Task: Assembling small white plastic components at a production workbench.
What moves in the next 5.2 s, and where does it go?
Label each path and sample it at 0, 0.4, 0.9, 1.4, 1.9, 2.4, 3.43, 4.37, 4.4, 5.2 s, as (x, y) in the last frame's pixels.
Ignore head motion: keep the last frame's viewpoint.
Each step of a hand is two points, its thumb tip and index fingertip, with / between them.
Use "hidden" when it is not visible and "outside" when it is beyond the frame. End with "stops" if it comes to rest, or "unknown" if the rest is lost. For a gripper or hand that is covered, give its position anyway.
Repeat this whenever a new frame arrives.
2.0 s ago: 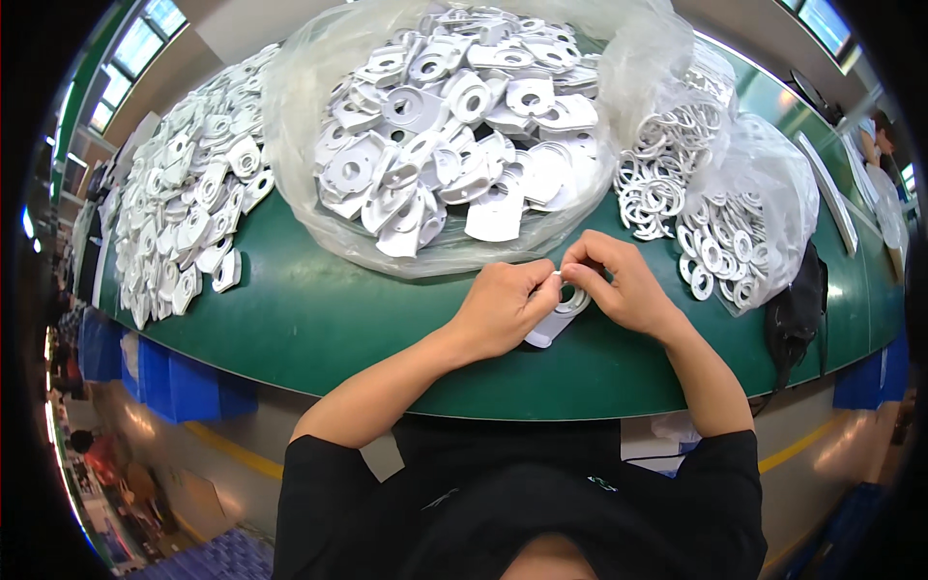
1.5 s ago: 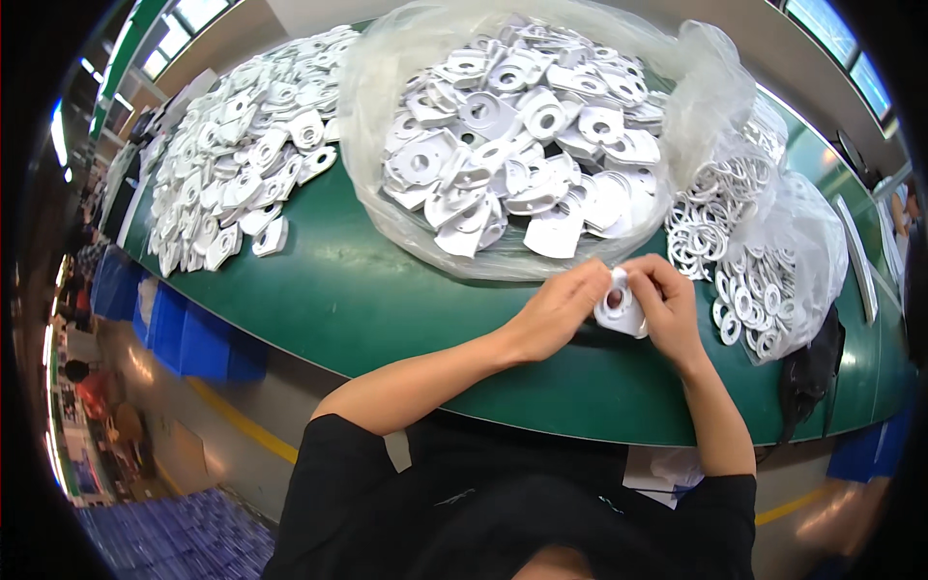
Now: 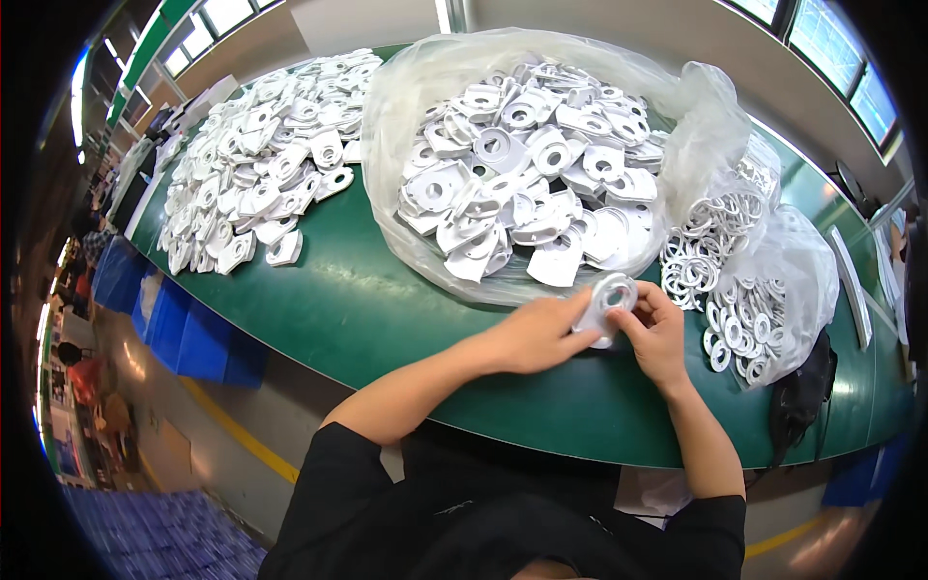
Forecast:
white plastic plate with round hole: (605, 309) (423, 141) hidden hidden hidden hidden hidden hidden hidden hidden
white plastic plate with round hole: hidden hidden (444, 191) (454, 202) (603, 323) (588, 308) (598, 313) (598, 321) (598, 321) (606, 358)
white C-shaped snap ring: hidden hidden hidden hidden hidden hidden (681, 283) (617, 305) (617, 305) (620, 347)
left hand: (593, 329)/(585, 303) (401, 155)/(413, 171) (453, 214)/(443, 201) (432, 150)/(477, 159) (605, 316)/(615, 298) (575, 275)/(610, 286) (590, 290)/(613, 293) (603, 319)/(611, 301) (603, 320)/(611, 301) (611, 321)/(598, 327)
right hand: (615, 305)/(616, 296) (613, 313)/(610, 313) (609, 314)/(610, 312) (721, 300)/(732, 300) (728, 294)/(733, 283) (731, 276)/(739, 259) (675, 270)/(679, 255) (622, 300)/(623, 301) (622, 299)/(623, 300) (628, 313)/(631, 322)

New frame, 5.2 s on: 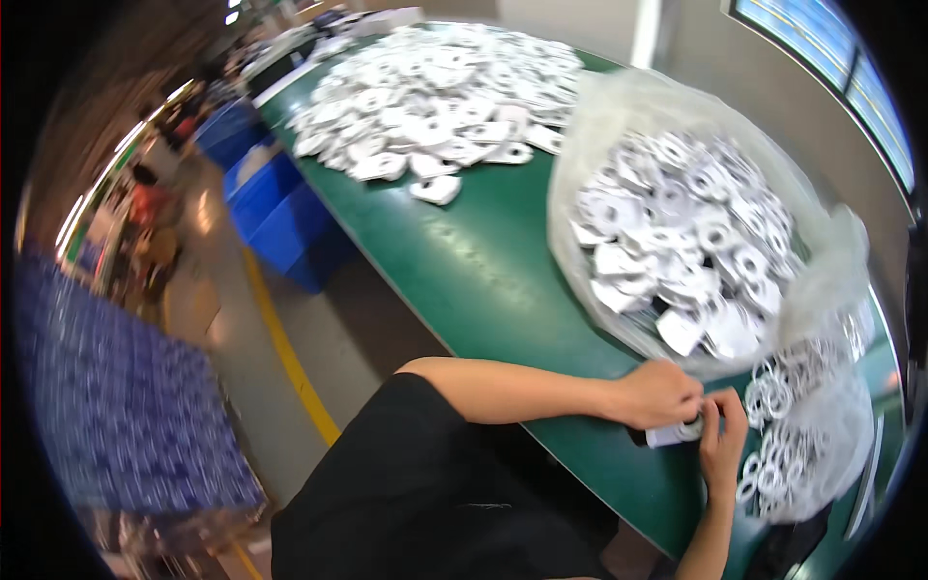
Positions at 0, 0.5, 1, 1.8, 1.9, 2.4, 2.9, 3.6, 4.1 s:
white plastic plate with round hole: (674, 431) (726, 394) (705, 415) (730, 382) (729, 384) (723, 390) (705, 401) stops
white C-shaped snap ring: (690, 426) (728, 384) (704, 402) (738, 374) (737, 379) (732, 381) (717, 391) stops
left hand: (695, 401)/(681, 400) (721, 400)/(720, 390) (705, 389)/(688, 394) (706, 404)/(711, 368) (701, 409)/(707, 372) (703, 409)/(706, 376) (688, 418)/(687, 389) (683, 416)/(680, 393) (689, 411)/(692, 391)
right hand: (712, 400)/(709, 410) (750, 383)/(738, 379) (726, 388)/(716, 389) (752, 387)/(744, 374) (754, 386)/(745, 372) (729, 392)/(731, 377) (711, 393)/(718, 395) (713, 389)/(716, 395) (722, 385)/(721, 373)

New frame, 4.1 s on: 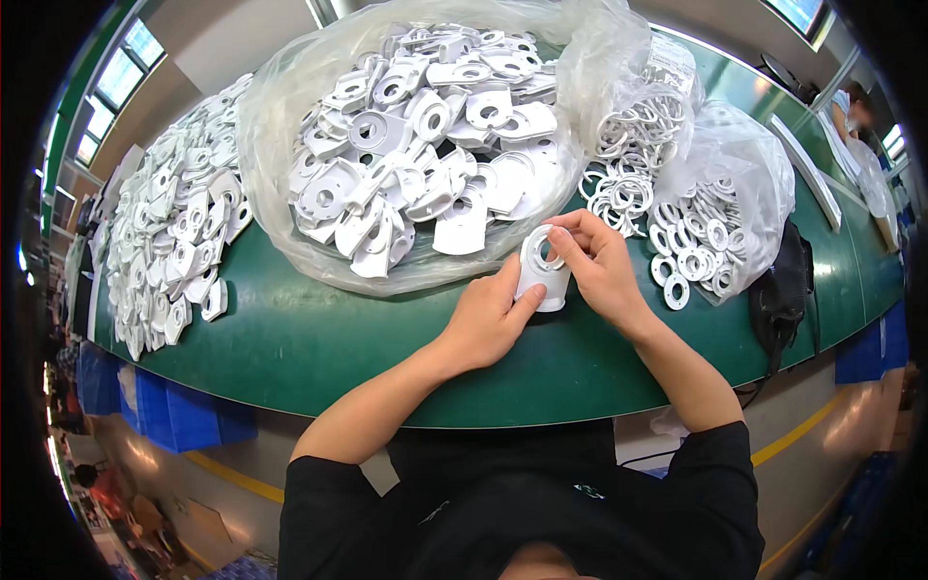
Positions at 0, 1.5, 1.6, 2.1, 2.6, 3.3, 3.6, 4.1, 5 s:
white plastic plate with round hole: (542, 270) (541, 275) (538, 270) (539, 267) (537, 263) (538, 261) (509, 265) (506, 246) (496, 260)
flat white plastic washer: (547, 251) (549, 256) (545, 252) (544, 249) (540, 244) hidden hidden hidden (554, 289)
white C-shaped snap ring: (547, 249) (548, 255) (545, 250) (544, 247) (541, 243) (543, 252) (530, 254) (535, 264) (592, 287)
left hand: (539, 288)/(531, 266) (535, 294)/(535, 273) (535, 290)/(538, 272) (537, 290)/(535, 262) (534, 288)/(536, 259) (532, 271)/(521, 238) (501, 238)/(514, 232) (496, 238)/(507, 241) (464, 223)/(522, 227)
right hand: (550, 239)/(543, 227) (543, 261)/(539, 232) (544, 263)/(536, 227) (554, 234)/(541, 231) (542, 256)/(537, 217) (549, 251)/(538, 234) (558, 244)/(550, 232) (571, 235)/(561, 226) (664, 236)/(670, 229)

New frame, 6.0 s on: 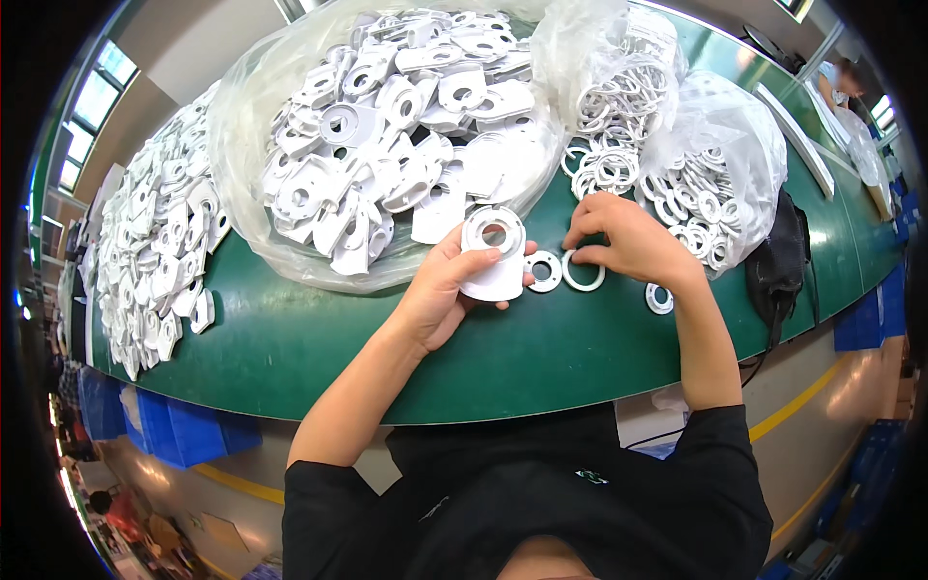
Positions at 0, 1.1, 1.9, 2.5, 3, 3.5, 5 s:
white plastic plate with round hole: (492, 254) (496, 264) (517, 277) (521, 295) (523, 284) (526, 264) (397, 167)
white C-shaped snap ring: (583, 270) (552, 252) (532, 258) (531, 276) (529, 265) (511, 266) hidden
flat white plastic washer: (493, 235) (500, 243) (527, 259) (529, 276) (528, 263) (512, 265) hidden
left hand: (495, 242)/(508, 226) (496, 244)/(515, 233) (523, 272)/(532, 239) (510, 264)/(507, 271) (502, 254)/(503, 261) (493, 241)/(506, 265) (365, 185)/(373, 190)
right hand: (583, 259)/(574, 242) (545, 243)/(535, 235) (529, 237)/(527, 223) (528, 251)/(530, 250) (529, 231)/(524, 236) (528, 239)/(521, 236) (600, 173)/(585, 172)

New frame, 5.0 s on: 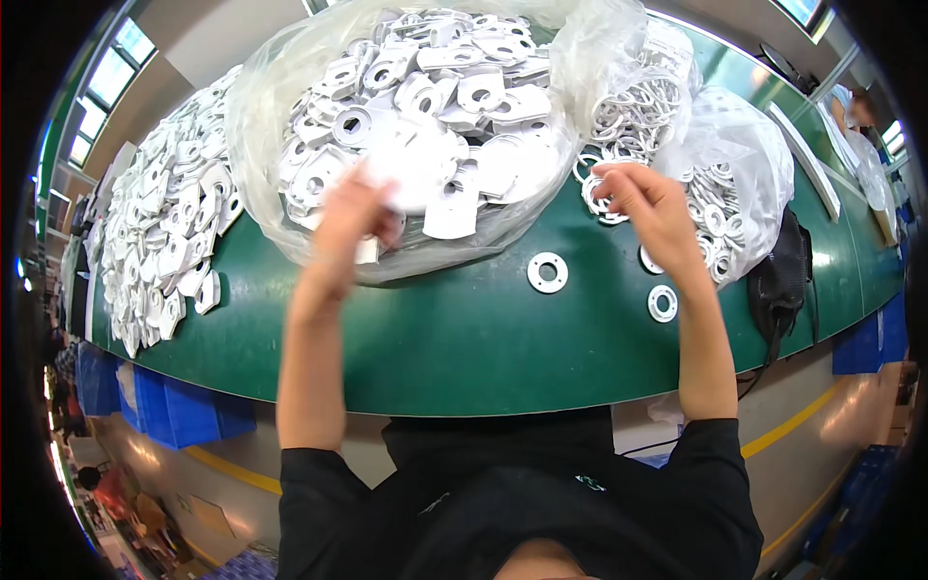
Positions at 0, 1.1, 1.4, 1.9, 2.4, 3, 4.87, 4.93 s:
white plastic plate with round hole: hidden (359, 178) (490, 203) (522, 229) (523, 210) (514, 208) (563, 247) (563, 247)
flat white plastic washer: hidden (620, 173) (552, 202) (519, 210) (517, 196) (509, 193) (564, 228) (564, 228)
left hand: (378, 178)/(386, 184) (365, 160)/(353, 154) (457, 173)/(478, 173) (521, 204)/(532, 205) (520, 197)/(528, 194) (521, 202)/(514, 181) (562, 241)/(573, 230) (561, 243)/(573, 231)
right hand: (610, 181)/(595, 179) (623, 185)/(626, 179) (575, 219)/(578, 211) (605, 189)/(609, 167) (667, 144)/(668, 129) (671, 137)/(658, 125) (581, 208)/(573, 196) (582, 207)/(575, 195)

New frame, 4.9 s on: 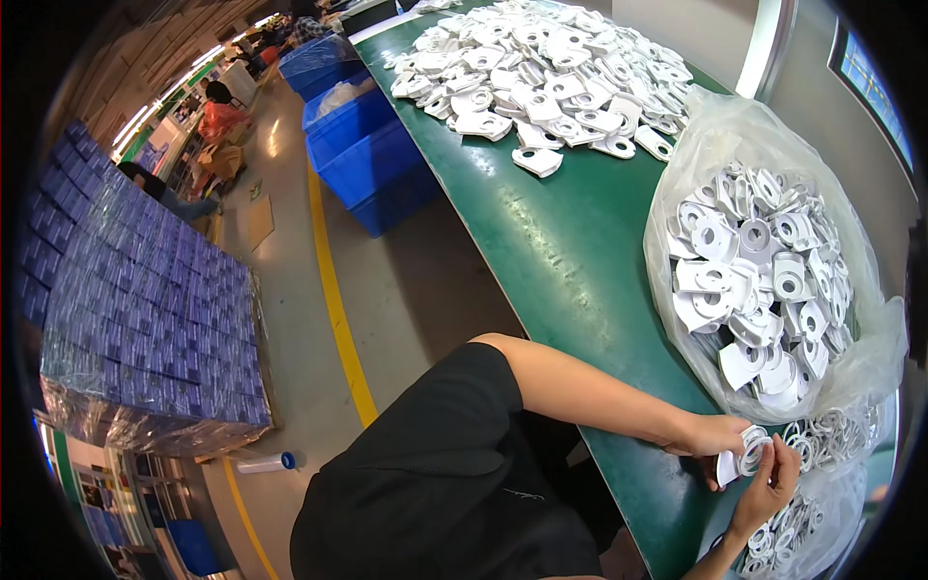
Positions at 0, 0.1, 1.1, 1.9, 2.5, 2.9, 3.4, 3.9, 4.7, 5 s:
white plastic plate with round hole: (741, 455) (741, 455) (727, 455) (729, 462) (730, 464) (710, 466) (753, 450) (738, 464) (753, 424) (746, 425)
flat white plastic washer: (754, 448) (754, 448) (742, 451) (743, 454) (743, 460) (723, 463) (760, 437) (741, 455) (763, 416) (757, 415)
white C-shaped snap ring: (755, 457) (756, 457) (741, 456) (744, 460) (742, 462) (723, 466) (760, 437) (741, 455) (762, 417) (756, 415)
left hand: (747, 453)/(753, 454) (746, 453)/(752, 454) (722, 473)/(743, 448) (731, 466)/(739, 459) (734, 469)/(738, 451) (733, 444)/(716, 446) (754, 447)/(758, 439) (743, 445)/(727, 446) (740, 435)/(744, 414) (728, 445)/(742, 418)
right hand: (770, 449)/(774, 438) (770, 450)/(776, 439) (755, 449)/(765, 438) (760, 451)/(765, 439) (766, 454)/(758, 451) (749, 446)/(743, 456) (777, 449)/(768, 437) (762, 452)/(753, 446) (763, 437)/(759, 428) (761, 432)/(753, 429)

